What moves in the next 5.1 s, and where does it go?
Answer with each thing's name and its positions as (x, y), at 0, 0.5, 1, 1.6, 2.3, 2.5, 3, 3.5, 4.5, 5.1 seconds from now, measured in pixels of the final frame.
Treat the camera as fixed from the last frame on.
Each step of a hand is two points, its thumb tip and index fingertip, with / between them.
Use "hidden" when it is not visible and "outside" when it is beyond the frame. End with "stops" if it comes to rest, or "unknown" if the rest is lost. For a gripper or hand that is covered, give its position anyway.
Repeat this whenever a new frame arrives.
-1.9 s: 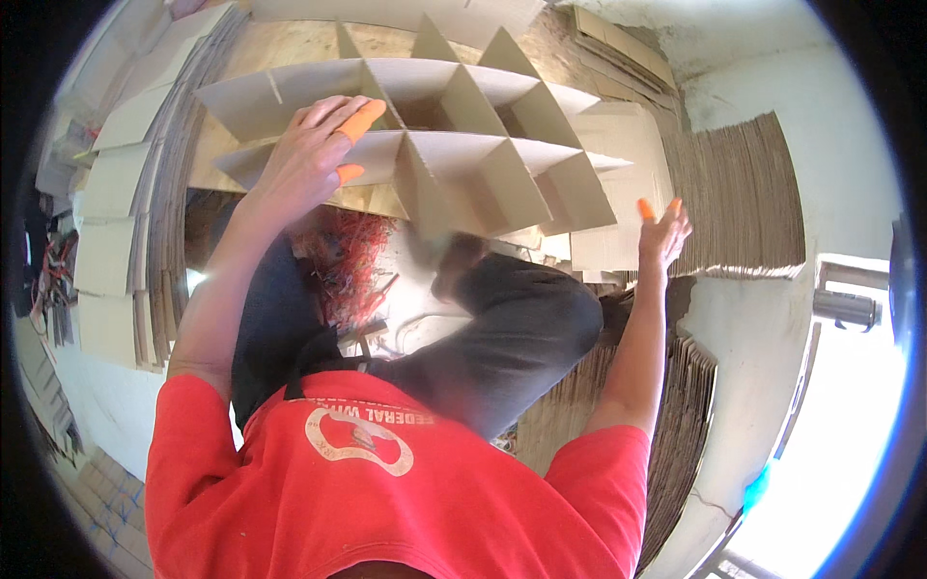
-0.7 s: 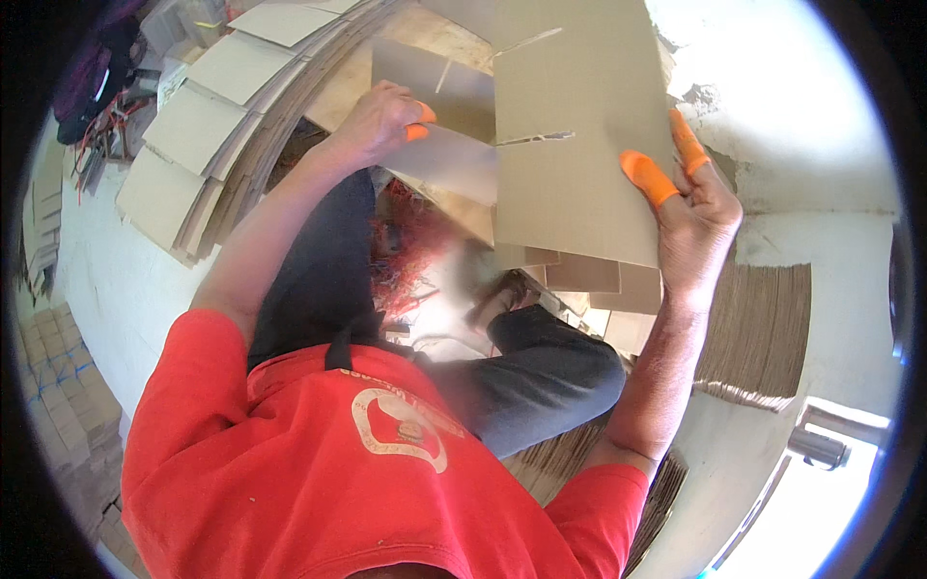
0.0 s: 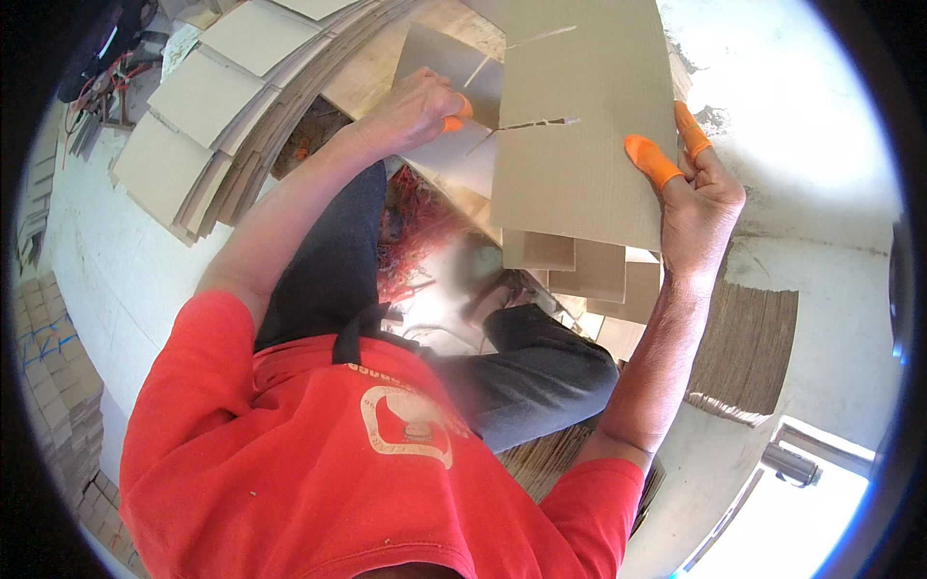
cardboard divider grid: (471, 156) (540, 191) (539, 156) (512, 148) (251, 56) (223, 53) (290, 10) (280, 8) stops
short slotted cardboard sheet: (582, 116) (513, 119) (480, 122) (481, 119) hidden hidden hidden hidden hidden hidden
short slotted cardboard sheet: hidden hidden hidden (659, 292) (659, 292) (659, 292) (648, 295) (652, 288) (724, 161) (725, 152)
left hand: (454, 121)/(460, 113) (460, 125)/(464, 116) (454, 125)/(464, 113) (505, 95)/(552, 72) (284, 44)/(304, 10) (241, 77)/(251, 55) (333, 75)/(338, 57) (372, 87)/(383, 69) (606, 61)/(624, 52) (605, 71)/(611, 75)
right hand: (631, 144)/(665, 107) (538, 135)/(557, 120) (483, 166)/(504, 152) (568, 191)/(593, 174) (678, 292)/(697, 283) (671, 331)/(686, 325) (645, 344)/(670, 344) (665, 340)/(672, 354) (707, 219)/(738, 217) (688, 205)/(729, 204)

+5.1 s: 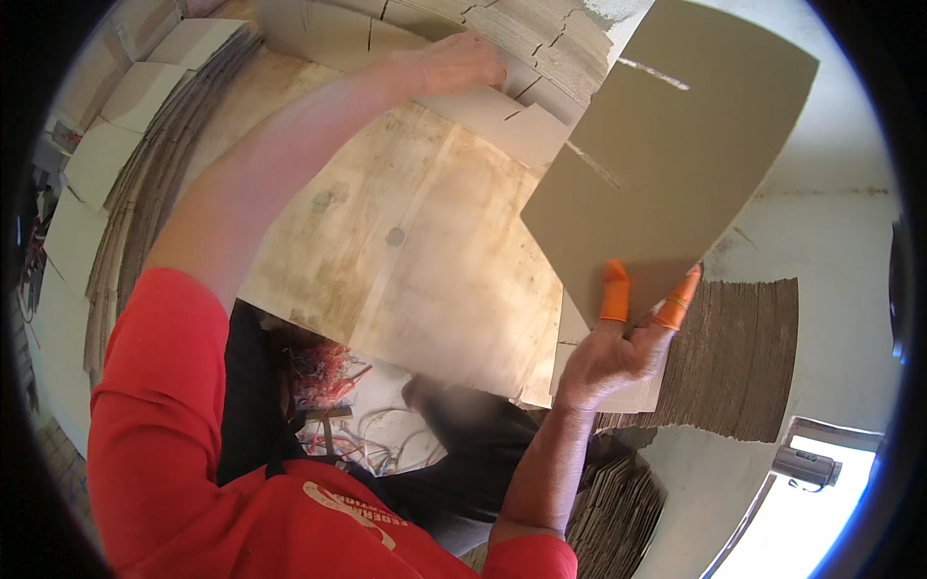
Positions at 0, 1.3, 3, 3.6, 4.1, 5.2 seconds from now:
short slotted cardboard sheet: (674, 159) (610, 143) (529, 280) (538, 304) (533, 305) (539, 390)
long slotted cardboard strip: (420, 80) (442, 200) (376, 268) (423, 307) (381, 315) (361, 292)
long slotted cardboard strip: hidden (438, 74) (398, 230) (442, 247) (378, 250) (376, 226)
short slotted cardboard sheet: (577, 333) (577, 333) (577, 333) (625, 336) (691, 389) (555, 452)
left hand: (471, 74)/(482, 75) (499, 77)/(508, 43) (483, 201)/(497, 176) (346, 278)/(366, 229) (369, 293)/(371, 277) (375, 189)/(383, 180)
right hand: (618, 274)/(690, 259) (565, 275)/(615, 256) (567, 371)/(589, 333) (624, 374)/(656, 373) (714, 417)/(747, 392) (616, 424)/(658, 387)

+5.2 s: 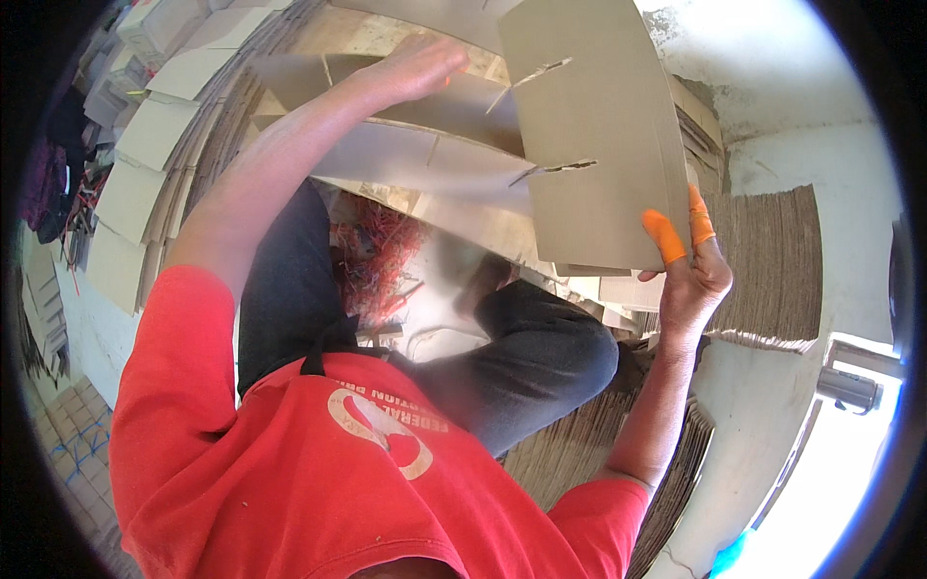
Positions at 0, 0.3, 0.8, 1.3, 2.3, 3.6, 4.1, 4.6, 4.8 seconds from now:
short slotted cardboard sheet: (587, 269) (590, 270) (571, 259) (586, 133) (587, 174) (594, 252) (597, 250) (559, 107) (562, 104)
long slotted cardboard strip: (427, 162) (430, 166) (430, 155) (426, 148) (467, 155) (411, 160) (411, 161) (416, 151) (417, 149)
long slotted cardboard strip: (442, 104) (441, 97) (437, 95) (434, 90) (473, 92) (395, 81) (393, 78) (391, 67) (394, 66)
short slotted cardboard sheet: (597, 142) (570, 146) (545, 134) (533, 128) (523, 152) (527, 242) (529, 244) (523, 226) (523, 229)
short slotted cardboard sheet: (630, 292) (630, 292) (630, 292) (630, 292) (657, 231) (487, 90) (464, 94) (424, 102) (425, 102)
left hand: (441, 77)/(448, 69) (447, 74)/(449, 66) (448, 62)/(451, 57) (448, 60)/(447, 50) (395, 133)/(402, 108) (398, 139)/(403, 127) (398, 136)/(403, 124) (403, 131)/(412, 123) (402, 128)/(410, 119)
right hand: (656, 224)/(682, 183) (623, 211)/(643, 167) (592, 209)/(603, 157) (575, 202)/(591, 154) (649, 281)/(687, 277) (590, 145)/(631, 81) (571, 133)/(602, 66) (495, 138)/(507, 84) (499, 140)/(507, 98)

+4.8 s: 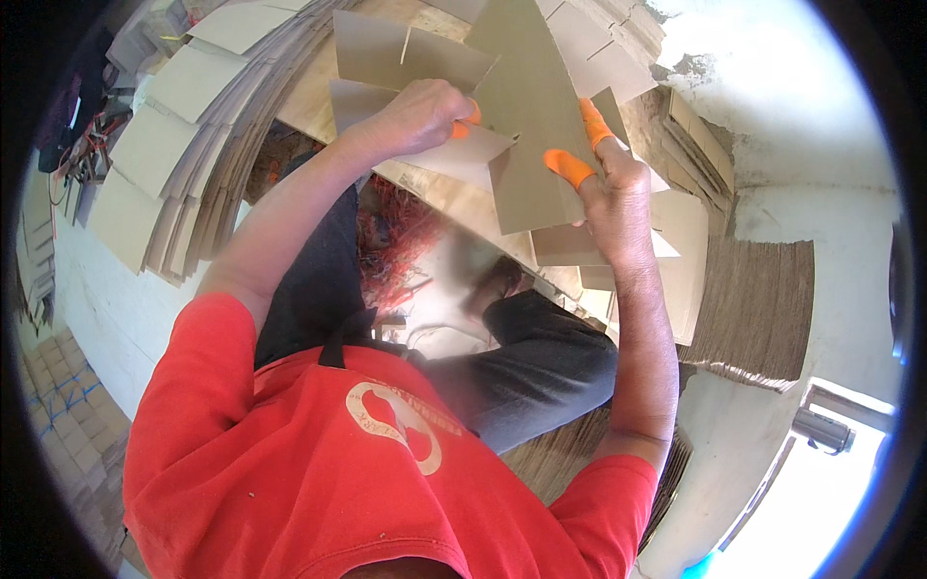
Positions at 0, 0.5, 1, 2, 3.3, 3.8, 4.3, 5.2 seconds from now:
short slotted cardboard sheet: (614, 138) (625, 178) (629, 202) (624, 264) (618, 183) (615, 186) hidden hidden
long slotted cardboard strip: (471, 152) (487, 157) (527, 175) (444, 149) (408, 140) (456, 137) (483, 137) hidden
long slotted cardboard strip: (463, 67) (507, 100) (535, 110) (435, 69) (384, 41) (453, 62) (483, 101) hidden
short slotted cardboard sheet: (562, 246) (570, 159) (574, 177) (569, 247) (551, 248) (563, 149) hidden hidden
short slotted cardboard sheet: (529, 119) (506, 152) (523, 159) (505, 232) (503, 206) (484, 93) hidden hidden
short slotted cardboard sheet: (681, 268) (681, 268) (669, 262) (538, 89) (379, 73) (395, 101) (437, 98) hidden
left hand: (460, 128)/(469, 121) (456, 140)/(472, 120) (465, 157)/(517, 113) (398, 114)/(403, 98) (404, 107)/(415, 97) (407, 105)/(429, 73) (454, 81)/(491, 66) (248, 88)/(232, 75)
right hand: (560, 162)/(574, 124) (587, 201)/(609, 176) (649, 307)/(685, 311) (609, 145)/(665, 74) (457, 108)/(477, 38) (453, 140)/(481, 84) (538, 174)/(548, 151) (659, 304)/(684, 309)

